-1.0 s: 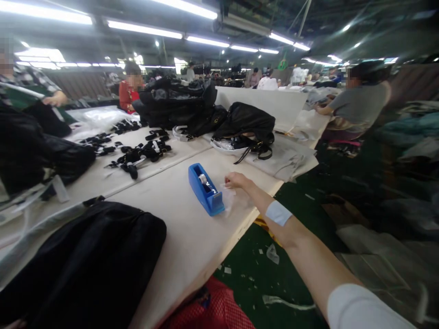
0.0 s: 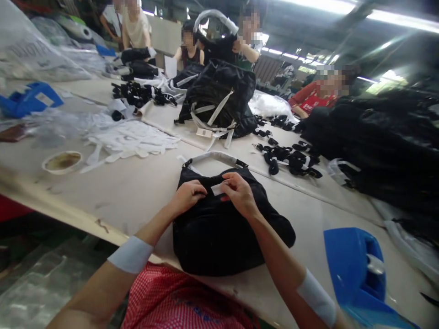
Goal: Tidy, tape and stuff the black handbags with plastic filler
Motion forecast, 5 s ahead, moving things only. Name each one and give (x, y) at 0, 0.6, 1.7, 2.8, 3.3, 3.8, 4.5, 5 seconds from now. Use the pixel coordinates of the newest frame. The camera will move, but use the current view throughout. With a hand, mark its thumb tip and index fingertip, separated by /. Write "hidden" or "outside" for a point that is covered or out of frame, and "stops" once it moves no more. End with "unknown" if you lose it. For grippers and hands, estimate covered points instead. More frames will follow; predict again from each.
small white wrapping paper: (218, 189) (209, 188) (211, 188) (208, 190) stops
right hand: (220, 186)/(221, 179) (210, 184)/(214, 171) (212, 182)/(217, 172) (208, 185)/(213, 175) (210, 183)/(213, 175) (209, 182)/(213, 175) (205, 188)/(208, 180) (206, 187)/(206, 181)

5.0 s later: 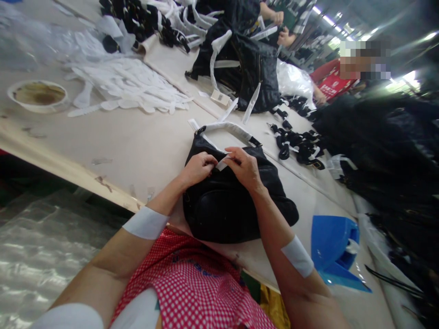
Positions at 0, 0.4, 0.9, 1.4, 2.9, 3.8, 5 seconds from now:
left hand: (211, 167)/(218, 166) (211, 167)/(212, 168) (214, 171)/(215, 171) (218, 172)/(222, 172) (221, 171)/(221, 170) (218, 168)/(217, 168) (217, 168)/(215, 170)
right hand: (223, 159)/(223, 152) (228, 156)/(228, 149) (230, 159)/(230, 151) (235, 159)/(234, 152) (232, 160)/(236, 153) (223, 164)/(222, 165) (218, 170)/(217, 161)

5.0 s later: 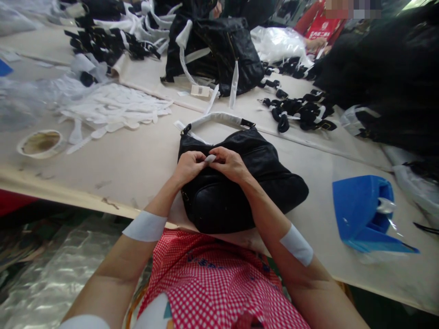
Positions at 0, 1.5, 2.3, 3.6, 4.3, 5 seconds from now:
black handbag: (237, 185) (248, 180) (243, 172) (246, 199) stops
small white wrapping paper: (210, 159) (211, 195) (204, 174) (201, 172) stops
left hand: (209, 162)/(208, 165) (213, 194)/(214, 193) (208, 172)/(206, 175) (203, 169)/(200, 182) (209, 171)/(205, 172) (202, 175)/(202, 171)
right hand: (210, 164)/(208, 156) (214, 197)/(212, 204) (207, 184)/(200, 183) (207, 178)/(203, 181) (206, 174)/(206, 180) (208, 170)/(213, 176)

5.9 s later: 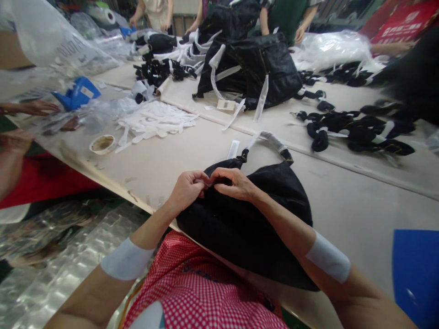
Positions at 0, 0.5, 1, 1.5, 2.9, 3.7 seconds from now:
small white wrapping paper: (206, 184) (204, 180) (205, 178) (206, 178) (212, 177) (215, 177)
left hand: (203, 187)/(210, 184) (206, 185)/(206, 179) (204, 186)/(205, 179) (206, 184)/(207, 179) (209, 179)/(212, 181) (210, 176)/(211, 177)
right hand: (218, 185)/(212, 186) (209, 184)/(209, 184) (213, 181)/(212, 183) (214, 181)/(211, 184) (217, 179)/(215, 180) (218, 179)/(218, 174)

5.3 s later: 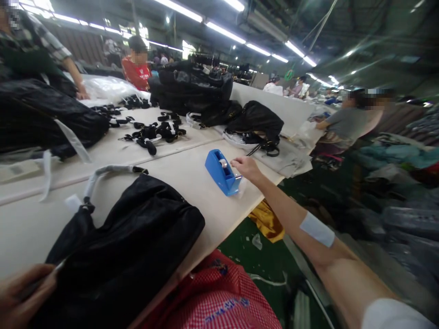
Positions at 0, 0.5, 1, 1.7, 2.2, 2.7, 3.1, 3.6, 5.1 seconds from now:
black handbag: hidden hidden (128, 263) (124, 267) (123, 261) (112, 270) (104, 270) (101, 266) (131, 253)
small white wrapping paper: hidden hidden (59, 267) (51, 273) (48, 269) (42, 274) (27, 283) hidden (45, 275)
piece of clear tape: hidden (233, 174) (236, 205) (45, 274) (49, 267) (44, 271) (29, 282) hidden hidden
right hand: (228, 166)/(225, 169) (234, 175)/(237, 175) (230, 209)/(239, 210) (63, 262)/(68, 265) (54, 262)/(58, 263) unknown

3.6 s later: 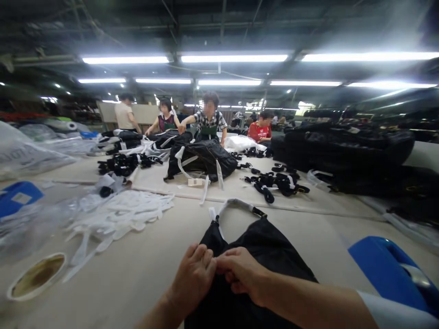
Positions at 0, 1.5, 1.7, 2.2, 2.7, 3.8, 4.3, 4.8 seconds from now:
black handbag: (250, 279) (268, 289) (269, 291) (265, 287) (262, 286) (262, 294) (262, 299) (266, 298)
small white wrapping paper: hidden (216, 251) (215, 251) (216, 248) (215, 244) (211, 238) (218, 232) (210, 240)
left hand: (210, 258)/(214, 265) (215, 252)/(214, 255) (211, 256)/(214, 257) (210, 252)/(219, 253) (210, 247)/(212, 251) (212, 232)/(204, 242) (214, 247)/(218, 244) (216, 244)/(216, 250)
right hand: (215, 263)/(218, 265) (212, 255)/(213, 272) (217, 262)/(217, 272) (212, 239)/(216, 246) (213, 238)/(214, 243) (215, 243)/(214, 249) (220, 241)/(219, 247) (216, 247)/(217, 253)

